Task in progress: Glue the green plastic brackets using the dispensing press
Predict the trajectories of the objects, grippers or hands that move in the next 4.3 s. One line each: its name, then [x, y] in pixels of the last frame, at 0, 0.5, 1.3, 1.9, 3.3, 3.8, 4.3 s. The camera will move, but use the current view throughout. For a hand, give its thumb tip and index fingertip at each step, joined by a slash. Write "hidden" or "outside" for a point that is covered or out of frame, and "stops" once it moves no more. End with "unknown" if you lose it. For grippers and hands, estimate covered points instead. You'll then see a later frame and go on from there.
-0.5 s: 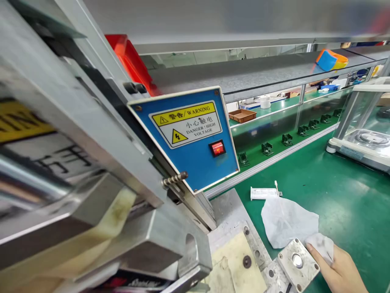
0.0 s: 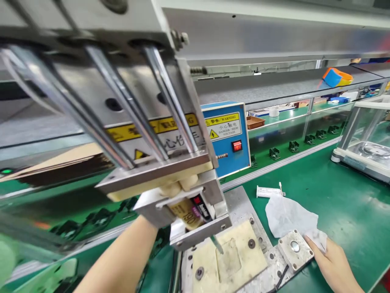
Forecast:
green plastic bracket: hidden outside [230, 250] stops
small crumpled white cloth: [317, 238] [324, 240] [328, 236] [313, 233] [304, 229] [305, 228] [317, 235]
right hand: [305, 238]/[303, 242] [309, 238]/[308, 237] [308, 232]/[311, 229] [295, 234]/[298, 226] [287, 231]/[290, 224] [287, 231]/[289, 221] [295, 235]/[301, 228]

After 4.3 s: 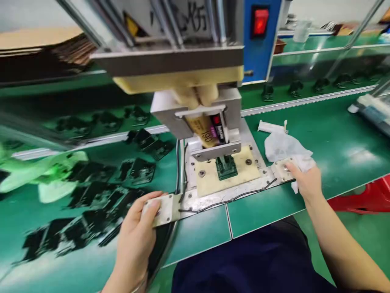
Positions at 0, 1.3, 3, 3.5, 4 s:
green plastic bracket: [140, 138] [140, 138] hidden [117, 123] [216, 190]
left hand: [164, 197]/[159, 196] [211, 184]/[194, 155] unknown

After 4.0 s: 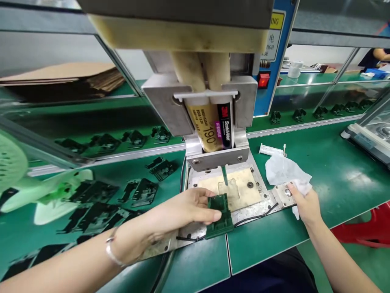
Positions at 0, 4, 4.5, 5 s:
green plastic bracket: [218, 215] [228, 189] stops
left hand: [222, 213]/[220, 197] [166, 230]/[164, 217] [168, 230]/[165, 219] [169, 228]/[162, 211]

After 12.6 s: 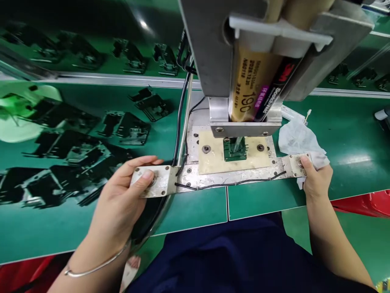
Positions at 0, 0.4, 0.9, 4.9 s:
left hand: [161, 168]/[155, 158] [160, 167]/[155, 158] [217, 165]/[201, 126] [179, 131]/[171, 115]
right hand: [300, 156]/[303, 155] [299, 156]/[302, 156] [298, 156]/[301, 156] [306, 161]/[303, 160]

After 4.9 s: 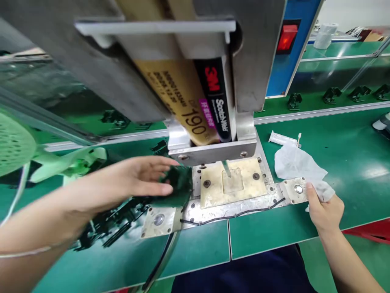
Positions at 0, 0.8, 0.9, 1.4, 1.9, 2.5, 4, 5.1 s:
green plastic bracket: [175, 186] [231, 181] stops
small crumpled white cloth: [322, 191] [322, 188] [316, 185] [316, 187] [317, 189] [319, 188] [318, 186] [321, 184]
left hand: [182, 176]/[178, 162] [209, 190]/[200, 160] [183, 191]/[181, 172] [162, 201]/[172, 193] [165, 204]/[173, 195] [167, 206]/[174, 196] [169, 205]/[171, 195] unknown
right hand: [307, 184]/[306, 183] [302, 181]/[306, 181] [296, 181]/[303, 179] [296, 181]/[301, 180] [297, 181]/[303, 180] [301, 180]/[305, 180] [297, 179]/[302, 177] [298, 178]/[304, 176]

